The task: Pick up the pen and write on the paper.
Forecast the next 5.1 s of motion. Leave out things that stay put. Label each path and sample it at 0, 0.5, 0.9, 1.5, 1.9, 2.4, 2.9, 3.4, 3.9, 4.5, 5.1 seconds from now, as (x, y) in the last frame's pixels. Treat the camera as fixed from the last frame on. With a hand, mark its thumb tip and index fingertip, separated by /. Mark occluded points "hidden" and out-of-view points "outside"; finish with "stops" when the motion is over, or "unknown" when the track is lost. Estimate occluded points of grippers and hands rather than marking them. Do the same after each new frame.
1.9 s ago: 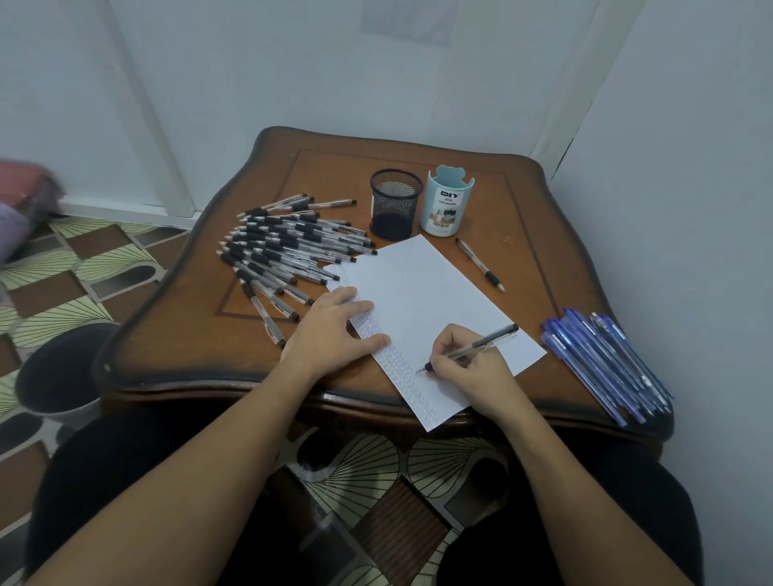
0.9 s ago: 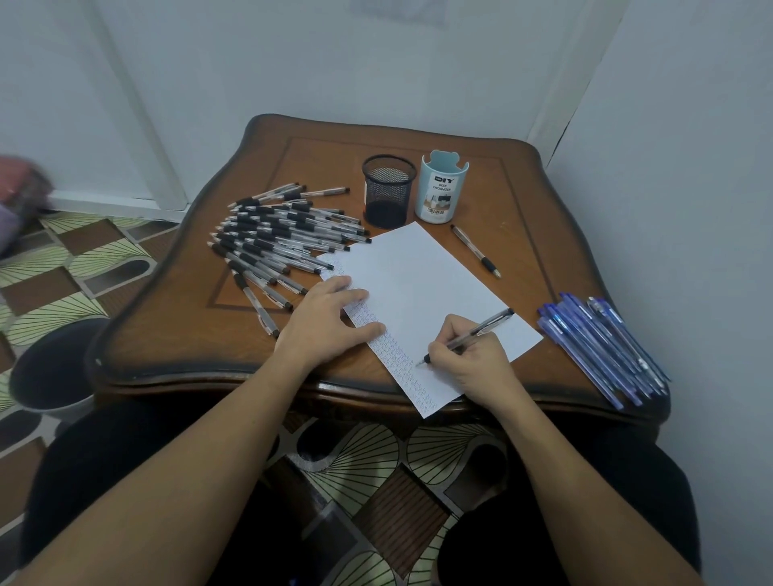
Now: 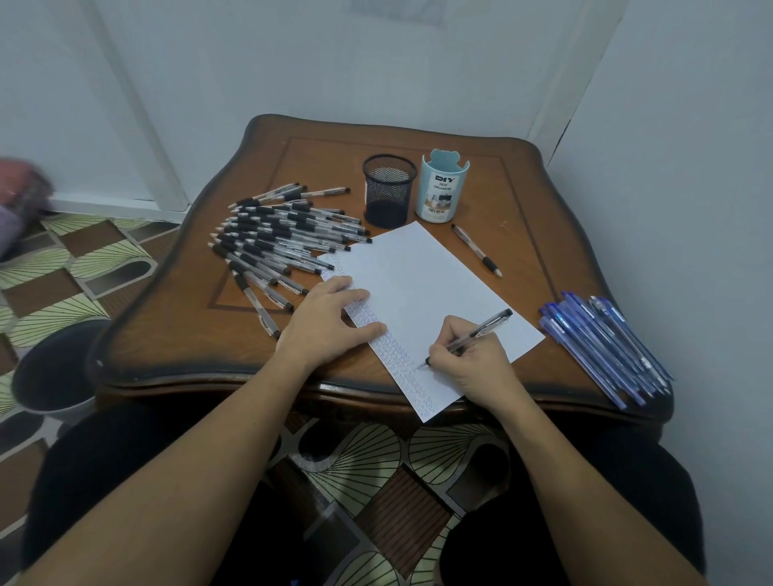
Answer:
clear pen with black grip: (467, 338) (478, 325) (481, 310) (464, 304) (480, 273) (478, 243) (483, 247) stops
clear pen with black grip: hidden hidden hidden hidden hidden hidden (335, 234) (432, 224) (467, 287) (468, 325) (469, 332)
right hand: (432, 351)/(448, 361) (438, 325)/(449, 344) (452, 305)/(456, 302) (449, 308)/(469, 268) (472, 282)/(465, 267) (482, 244)/(487, 254) (357, 239)/(356, 237) (460, 180)/(452, 177) (491, 235)/(462, 259) (454, 319)/(430, 318) (427, 354)/(424, 360)

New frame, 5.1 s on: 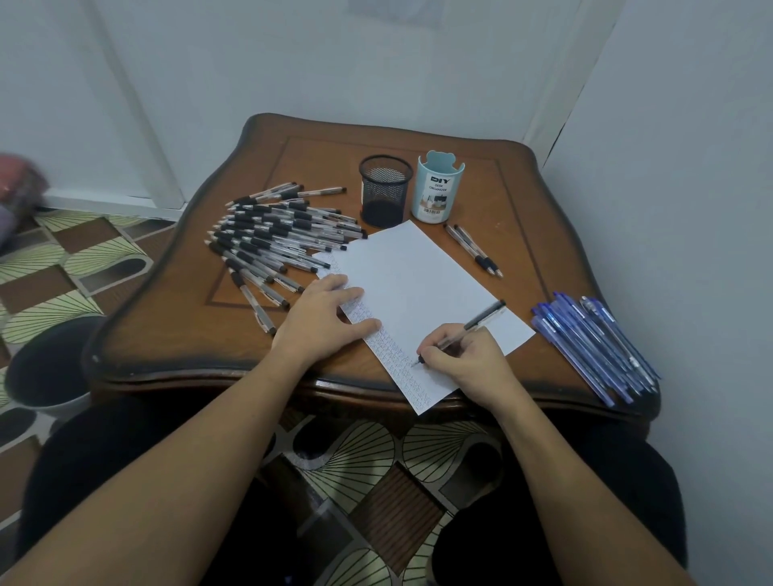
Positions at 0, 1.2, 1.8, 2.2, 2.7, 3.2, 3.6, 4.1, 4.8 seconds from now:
clear pen with black grip: (463, 330) (463, 336) (465, 337) (465, 335) (466, 312) (469, 293) (490, 232) (477, 251) (477, 251)
clear pen with black grip: hidden hidden hidden hidden hidden hidden hidden (340, 230) (428, 211)
right hand: (421, 351)/(418, 357) (421, 355)/(419, 358) (423, 357)/(421, 364) (424, 354)/(423, 361) (440, 319)/(459, 282) (455, 308)/(469, 273) (496, 243)/(496, 228) (378, 238)/(372, 240) (449, 173)/(440, 167)

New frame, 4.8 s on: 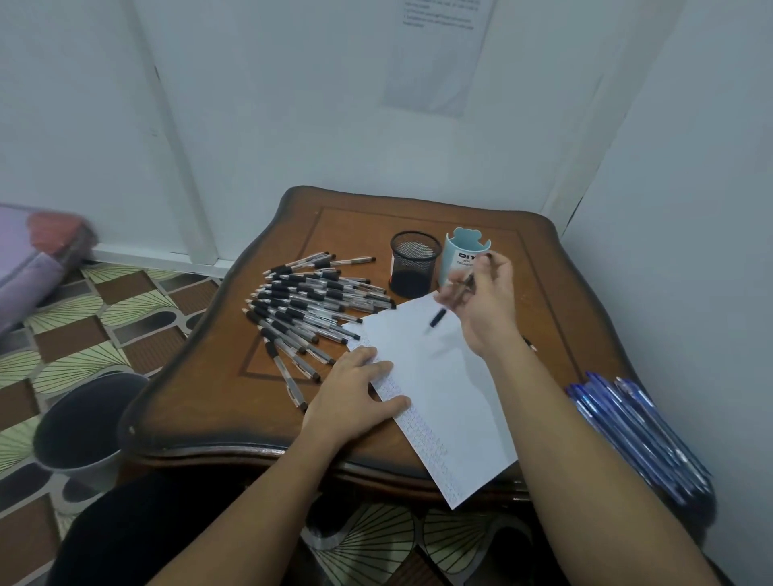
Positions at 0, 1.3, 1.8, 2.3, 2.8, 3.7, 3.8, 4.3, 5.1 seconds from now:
clear pen with black grip: (459, 291) (506, 432) (503, 434) (506, 434) (506, 433) (522, 408) (523, 402) (493, 389) (498, 343)
right hand: (479, 257)/(471, 252) (459, 443)/(453, 449) (456, 445)/(450, 452) (459, 446)/(453, 453) (459, 443)/(456, 450) (488, 396)/(469, 419) (490, 396)/(472, 406) (475, 394)/(478, 360) (450, 311)/(445, 309)

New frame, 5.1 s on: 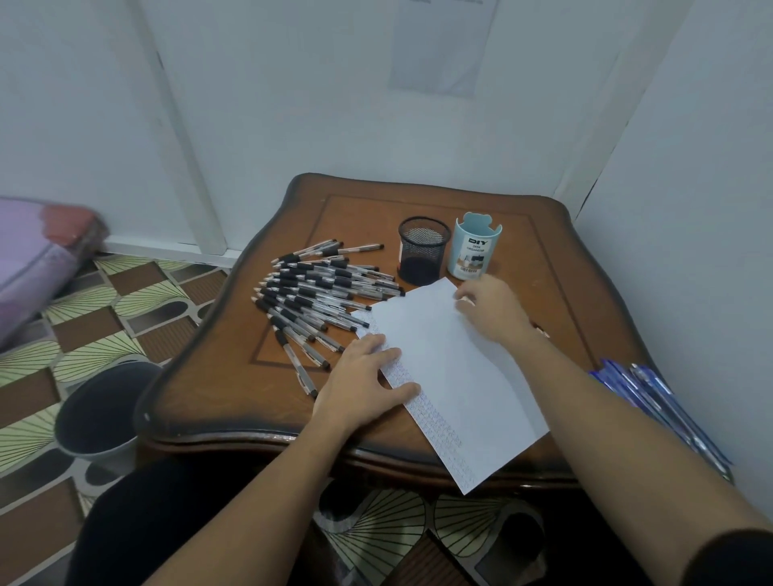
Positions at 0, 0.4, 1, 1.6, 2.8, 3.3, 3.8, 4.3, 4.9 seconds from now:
clear pen with black grip: (511, 330) (513, 310) hidden hidden hidden hidden hidden hidden hidden
clear pen with black grip: hidden (339, 301) (503, 310) (505, 360) (522, 427) stops
left hand: (417, 381)/(398, 344) (416, 383)/(399, 347) (418, 381)/(399, 345) (413, 397)/(392, 355) (410, 435)/(392, 375) stops
right hand: (461, 297)/(456, 296) (364, 305)/(359, 305) (513, 257)/(498, 260) (519, 336)/(478, 353) (476, 429)/(491, 443) stops

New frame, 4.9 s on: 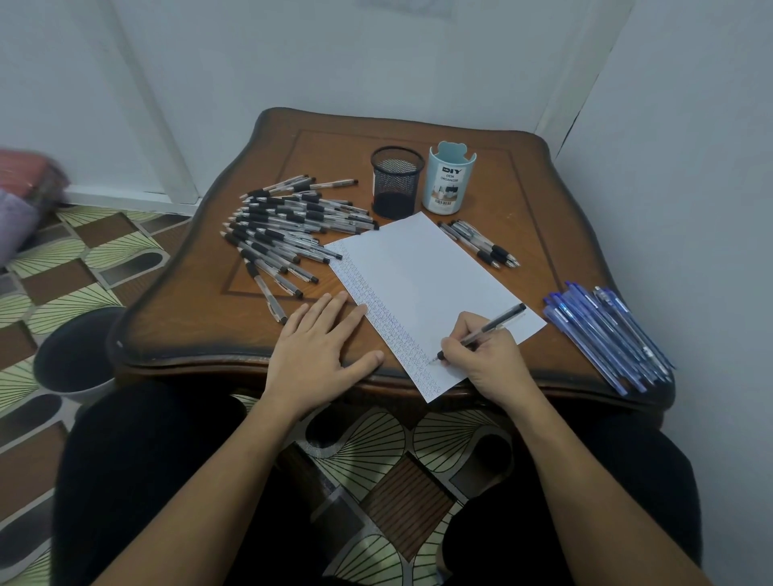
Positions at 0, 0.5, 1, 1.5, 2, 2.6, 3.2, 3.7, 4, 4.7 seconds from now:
clear pen with black grip: (481, 331) (482, 330) (482, 330) (499, 309) (477, 290) (485, 218) (490, 232) (490, 232) hidden hidden
clear pen with black grip: hidden hidden hidden hidden hidden hidden hidden (338, 227) (462, 228) (490, 332)
left hand: (378, 349)/(362, 302) (378, 349)/(369, 315) (379, 349)/(370, 313) (379, 349)/(369, 313) (379, 348)/(370, 315) (381, 347)/(371, 307) stops
right hand: (442, 343)/(456, 354) (444, 343)/(458, 354) (446, 343)/(462, 355) (469, 305)/(473, 314) (459, 296)/(483, 253) (490, 230)/(491, 225) (423, 221)/(417, 226) (350, 227)/(355, 226) (477, 185)/(470, 168) (450, 337)/(453, 335)

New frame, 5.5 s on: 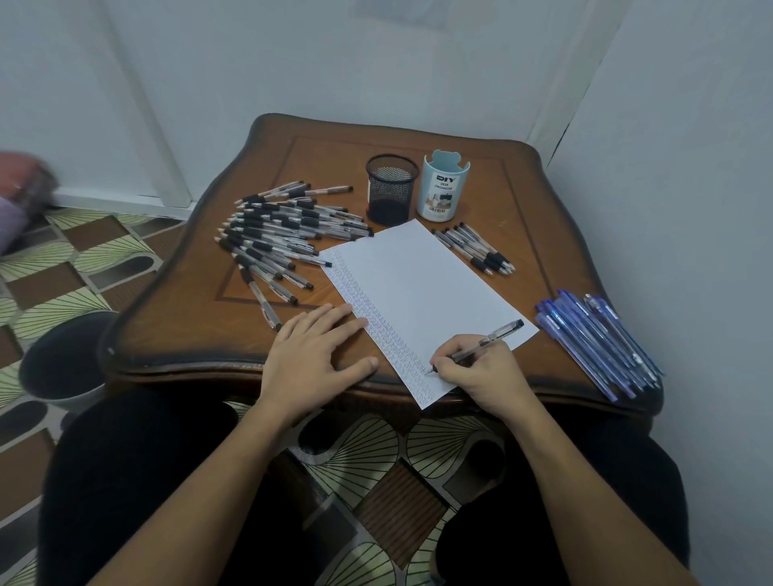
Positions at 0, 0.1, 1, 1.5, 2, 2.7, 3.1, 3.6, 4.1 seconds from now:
clear pen with black grip: (477, 346) (478, 346) (480, 345) (481, 344) (498, 317) (483, 298) (486, 247) (478, 232) (482, 233)
right hand: (435, 363)/(433, 369) (436, 364)/(434, 370) (440, 363)/(437, 369) (440, 361)/(439, 367) (465, 318)/(453, 333) (473, 304)/(481, 266) (483, 266)/(488, 232) (487, 244)/(488, 242) (369, 234)/(361, 224)

